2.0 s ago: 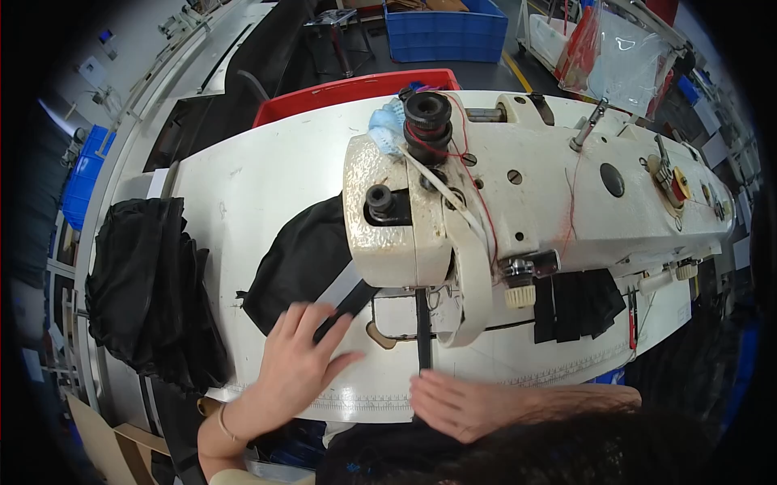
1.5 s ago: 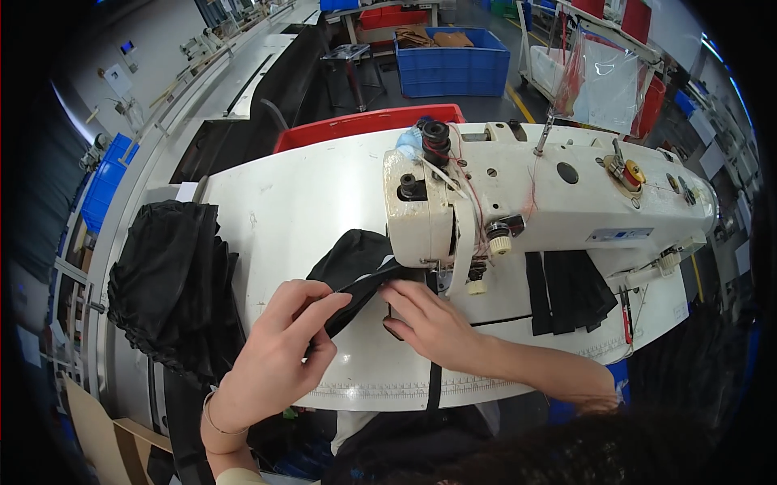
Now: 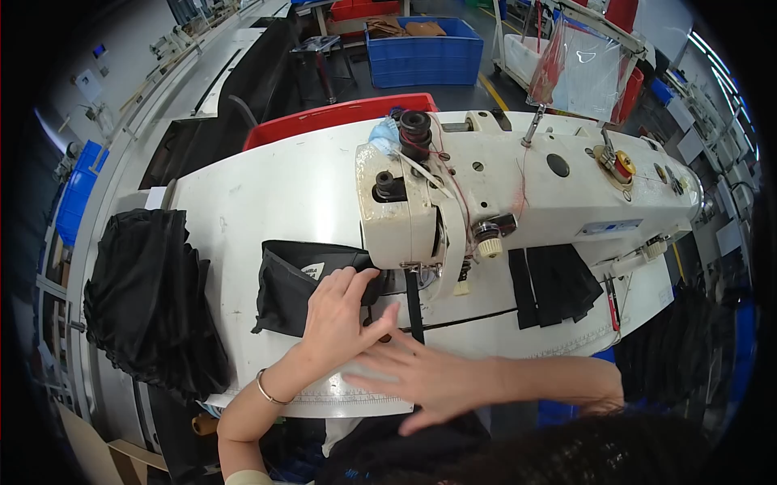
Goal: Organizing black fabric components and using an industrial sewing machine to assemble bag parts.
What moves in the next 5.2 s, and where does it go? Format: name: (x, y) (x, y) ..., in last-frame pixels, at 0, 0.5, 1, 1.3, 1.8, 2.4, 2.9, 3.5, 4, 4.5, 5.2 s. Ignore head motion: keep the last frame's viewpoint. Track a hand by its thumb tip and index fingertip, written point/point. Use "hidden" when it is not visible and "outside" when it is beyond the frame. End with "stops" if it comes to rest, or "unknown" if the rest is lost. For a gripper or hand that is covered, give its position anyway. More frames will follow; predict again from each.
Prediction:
black zippered fabric pouch: (311, 289) (308, 286) (288, 293) (285, 295) (278, 305) (295, 305) (306, 310) (292, 282) (306, 279) (314, 281) (317, 274)
black binding strip: (415, 315) (407, 354) (404, 380) (404, 382) (404, 386) (405, 391) (412, 353) (408, 358) (413, 348) (411, 350) (407, 336)
left hand: (374, 306)/(376, 285) (367, 323)/(382, 299) (375, 331)/(384, 310) (376, 333)/(388, 308) (379, 338)/(390, 314) (386, 332)/(396, 316) (387, 333)/(402, 315) (390, 318)/(401, 300) (391, 320)/(403, 301) (391, 308)/(403, 293) (387, 298)/(391, 283)
right hand: (398, 412)/(368, 364) (424, 342)/(427, 332) (470, 347)/(468, 341) (503, 353)/(502, 348) (421, 340)/(419, 334) (433, 341)/(431, 337) (442, 342)/(437, 337) (427, 345)/(423, 336) (427, 331)/(416, 309) (438, 312)/(418, 301) (446, 306)/(431, 284)

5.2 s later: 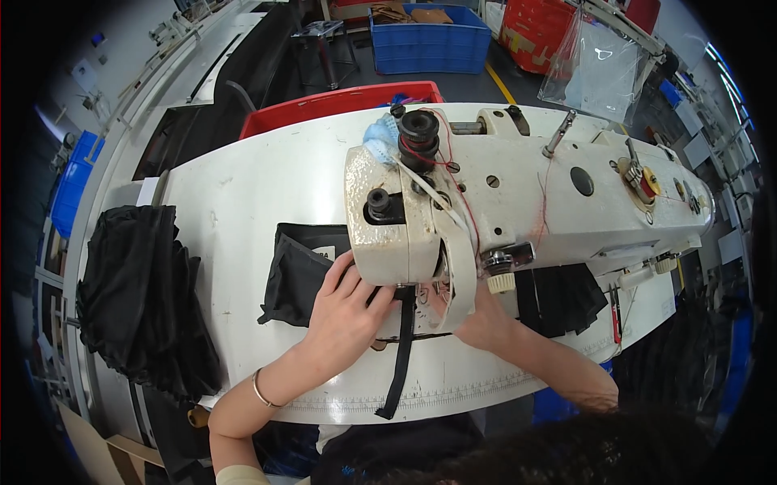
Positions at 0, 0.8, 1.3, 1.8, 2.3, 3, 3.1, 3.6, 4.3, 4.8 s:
black zippered fabric pouch: (310, 276) (290, 304) (283, 320) (353, 337) (363, 339) (361, 344) (361, 344) (358, 341) (302, 234) hidden
black binding strip: (403, 346) (406, 370) (404, 367) (412, 352) (419, 350) (420, 358) (420, 360) (417, 346) hidden hidden
left hand: (383, 304)/(388, 289) (379, 339)/(392, 326) (387, 341)/(399, 323) (376, 419)/(381, 415) (386, 418)/(403, 413) (403, 413)/(409, 398) (403, 413)/(410, 397) (398, 412)/(416, 388) (369, 334)/(382, 316) (375, 351)/(394, 330)
right hand: (445, 311)/(430, 288) (438, 351)/(426, 339) (432, 352)/(428, 343) (437, 411)/(420, 399) (442, 406)/(430, 395) (445, 413)/(435, 400) (446, 415)/(435, 401) (447, 413)/(437, 397) (433, 347)/(428, 340) (429, 336)/(440, 341)

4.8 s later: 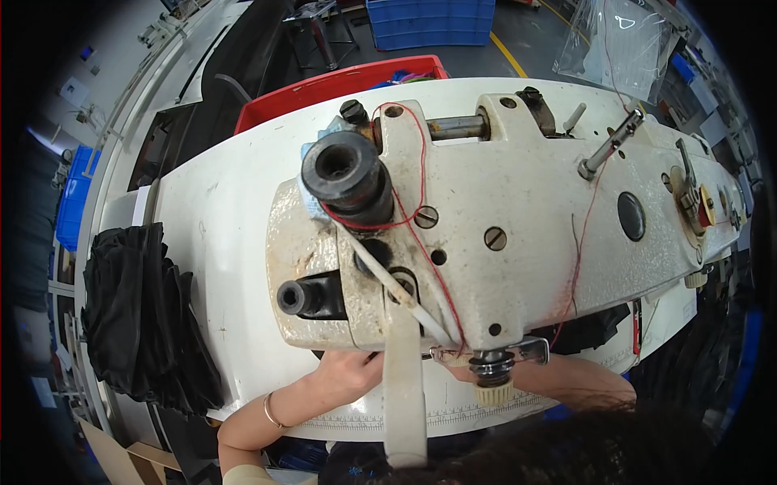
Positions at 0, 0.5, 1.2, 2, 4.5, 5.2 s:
black zippered fabric pouch: hidden hidden (316, 345) (291, 229) hidden hidden
black zippered fabric pouch: hidden hidden hidden hidden (104, 343) (192, 351)
left hand: (376, 364)/(394, 343) (378, 362)/(395, 343) (389, 350)/(403, 334) (384, 324)/(394, 301) (77, 386)/(62, 372) (128, 342)/(126, 328)
right hand: (434, 347)/(446, 350) (451, 339)/(451, 339) (443, 345)/(440, 341) (444, 338)/(435, 324) (142, 382)/(123, 341) (257, 361)/(226, 333)

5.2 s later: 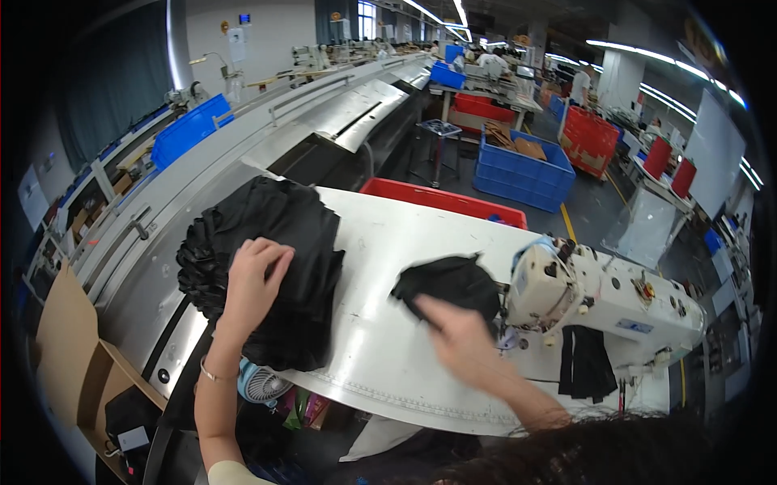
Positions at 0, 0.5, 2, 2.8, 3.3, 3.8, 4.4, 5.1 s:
black zippered fabric pouch: (452, 289) (413, 351) (464, 360) (476, 348) stops
black binding strip: hidden hidden hidden (579, 372) (611, 398) (527, 421) (486, 428) (485, 456)
left hand: (296, 266)/(300, 257) (435, 372)/(449, 351) (505, 307)/(511, 300) (529, 395)/(541, 391) (561, 345)/(566, 327) (523, 423)/(533, 408) (350, 379)/(353, 376) (495, 421)/(504, 417)
right hand: (439, 328)/(426, 303) (383, 446)/(369, 420) (483, 404)/(473, 378) (582, 286)/(581, 283) (612, 388)/(599, 391) (523, 437)/(536, 414) (603, 437)/(596, 433) (485, 461)/(484, 453)

